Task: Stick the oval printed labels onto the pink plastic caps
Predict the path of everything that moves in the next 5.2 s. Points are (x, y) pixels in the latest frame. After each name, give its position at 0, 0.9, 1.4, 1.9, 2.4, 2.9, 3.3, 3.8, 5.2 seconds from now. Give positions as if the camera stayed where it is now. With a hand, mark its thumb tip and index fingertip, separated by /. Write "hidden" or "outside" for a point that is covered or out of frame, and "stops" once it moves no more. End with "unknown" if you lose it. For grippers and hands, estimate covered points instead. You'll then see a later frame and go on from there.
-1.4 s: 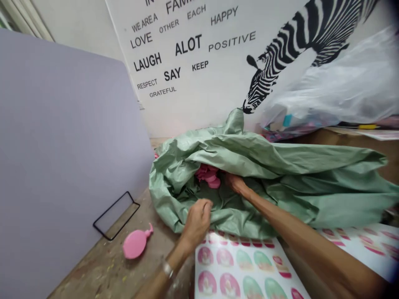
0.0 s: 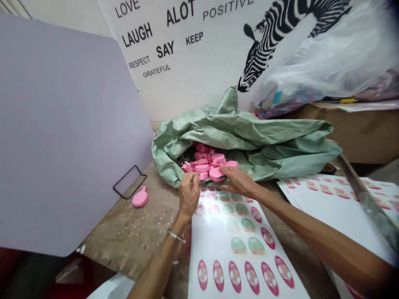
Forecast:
pink plastic cap: (229, 166) (206, 255) (177, 255) (200, 281) (206, 233) (206, 235) (206, 234) (206, 235) (207, 241)
printed label sheet: (237, 245) (237, 245) (237, 245) (238, 259) (245, 261) stops
black tweezers: hidden outside (266, 251) (255, 264) (230, 222) (231, 223) (231, 223) (229, 222) (228, 236)
oval pink label: hidden hidden hidden hidden hidden hidden hidden (215, 227) (207, 240)
left hand: (197, 175)/(202, 175) (205, 255)/(198, 235) (179, 243)/(181, 235) (201, 263)/(202, 255) (209, 225)/(207, 222) (208, 225)/(209, 222) (207, 225)/(209, 223) (204, 225)/(207, 223) (187, 227)/(207, 226)
right hand: (223, 178)/(220, 168) (212, 282)/(207, 263) (255, 254)/(255, 239) (247, 258)/(250, 258) (228, 221)/(229, 222) (226, 222)/(229, 222) (224, 222)/(229, 222) (219, 223)/(227, 223) (214, 239)/(213, 230)

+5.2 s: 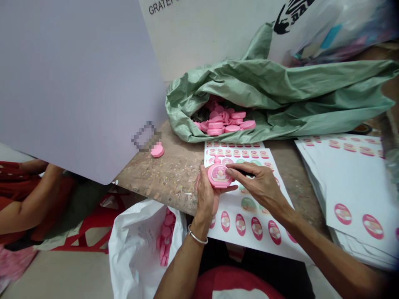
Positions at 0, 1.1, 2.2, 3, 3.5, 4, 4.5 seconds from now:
pink plastic cap: (219, 176) (220, 173) (165, 163) stops
pink plastic cap: hidden hidden (233, 125) (208, 174) (206, 179) (208, 179) (204, 180)
black tweezers: (240, 170) (240, 169) hidden (231, 165) (228, 171) (220, 167) (241, 154)
oval pink label: (219, 174) (219, 170) (165, 162) stops
oval pink label: hidden hidden hidden (215, 162) (215, 162) (212, 163) (218, 154)
left hand: (203, 165)/(220, 166) (227, 171)/(223, 163) (183, 160)/(183, 157) (210, 167)/(208, 166) (208, 171)/(207, 168) (210, 173)/(208, 169) (205, 172)/(203, 168)
right hand: (227, 171)/(226, 167) (228, 169)/(225, 166) (227, 129)/(237, 126) (229, 166)/(228, 167) (223, 170)/(225, 171) (217, 168)/(219, 167) (228, 155)/(229, 157)

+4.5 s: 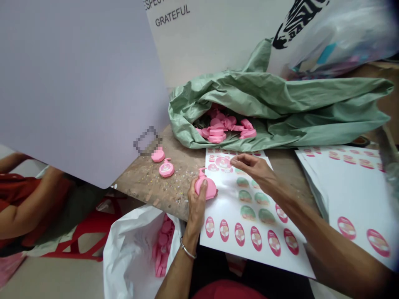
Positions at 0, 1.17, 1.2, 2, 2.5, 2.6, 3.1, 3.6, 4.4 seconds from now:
pink plastic cap: (206, 188) (216, 188) (216, 188) (216, 188) (221, 192) (213, 193) (167, 162) (174, 168) (174, 168)
pink plastic cap: hidden hidden hidden hidden hidden hidden hidden (234, 138) (215, 176)
black tweezers: (243, 162) (239, 182) (239, 182) (239, 182) (230, 167) (235, 155) hidden hidden (241, 163)
oval pink label: (223, 163) (216, 189) (216, 188) (215, 187) (221, 189) (213, 190) (166, 160) (174, 167) (174, 167)
left hand: (207, 179)/(205, 175) (199, 174)/(218, 177) (199, 174)/(218, 177) (221, 189)/(219, 179) (226, 191)/(220, 178) (219, 190)/(215, 182) (172, 160)/(164, 157) (213, 164)/(216, 168) (219, 166)/(217, 166)
right hand: (230, 162)/(231, 165) (226, 185)/(223, 181) (226, 184)/(223, 181) (225, 184)/(222, 180) (217, 179)/(224, 157) (220, 167)/(228, 152) (212, 134)/(221, 131) (244, 137)/(242, 139) (236, 162)/(235, 164)

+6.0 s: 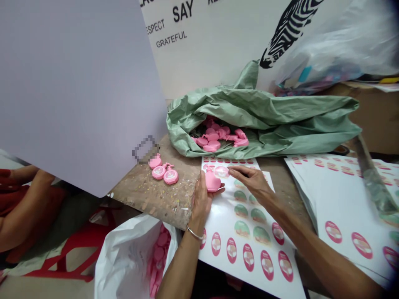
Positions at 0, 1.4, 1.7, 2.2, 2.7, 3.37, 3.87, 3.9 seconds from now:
pink plastic cap: (211, 181) (215, 183) (215, 183) (202, 192) (183, 176) stops
pink plastic cap: hidden hidden hidden hidden (211, 170) (199, 192) (207, 184) (207, 184)
black tweezers: (240, 172) (236, 180) (236, 180) (231, 157) (226, 152) (225, 174) stops
oval pink label: (221, 171) (215, 181) (214, 180) (202, 189) (193, 182) (184, 175) stops
left hand: (202, 171)/(213, 172) (198, 171)/(216, 172) (218, 179)/(217, 173) (206, 182)/(204, 179) (198, 171)/(196, 165) (205, 185)/(202, 181) (211, 178)/(208, 174) (211, 178)/(208, 174)
right hand: (230, 170)/(228, 168) (222, 180)/(221, 175) (223, 179)/(221, 174) (216, 164)/(223, 152) (216, 153)/(217, 159) (224, 172)/(224, 176) (223, 176)/(224, 177) (223, 176)/(224, 177)

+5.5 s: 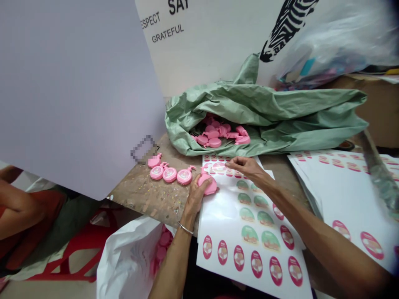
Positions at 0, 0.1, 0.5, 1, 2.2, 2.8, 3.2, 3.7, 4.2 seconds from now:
pink plastic cap: (208, 184) (207, 185) (215, 188) (215, 189) (216, 190) (213, 190) (198, 194) (168, 186) (168, 189)
black tweezers: (237, 164) (238, 167) (237, 182) (237, 185) (235, 182) (242, 179) (232, 157) (241, 168) (252, 181)
oval pink label: (219, 167) (220, 170) (215, 187) (215, 188) (216, 188) (213, 189) (198, 193) (182, 190) (167, 188)
left hand: (212, 177)/(208, 173) (207, 173)/(206, 170) (202, 174)/(221, 180) (199, 176)/(224, 183) (206, 175)/(223, 182) (223, 193)/(223, 188) (203, 183)/(202, 183) (186, 179)/(185, 176) (224, 189)/(222, 187)
right hand: (225, 164)/(231, 169) (228, 168)/(228, 168) (224, 186)/(221, 182) (224, 187)/(221, 184) (224, 185)/(221, 181) (233, 174)/(230, 166) (221, 159)/(224, 153) (214, 143)/(216, 141) (244, 184)/(245, 183)

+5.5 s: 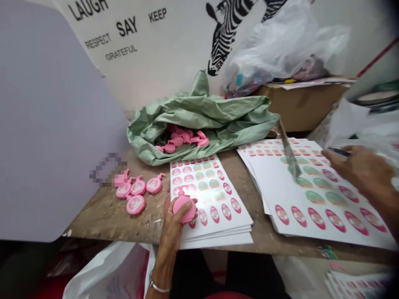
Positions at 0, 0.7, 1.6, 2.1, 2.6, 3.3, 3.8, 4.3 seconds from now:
printed label sheet: (315, 193) (246, 194) stops
black tweezers: (340, 152) (203, 194) (198, 194) (201, 194) (200, 196) (194, 199) stops
oval pink label: hidden hidden hidden (190, 197) (183, 203) (179, 207) (179, 206) (176, 205)
left hand: (192, 199)/(187, 196) (184, 202)/(184, 200) stops
right hand: (321, 146)/(336, 152) (202, 193)/(203, 193) (197, 194)/(201, 193) (194, 194)/(200, 195) (189, 197)/(189, 194) (184, 203)/(184, 199) stops

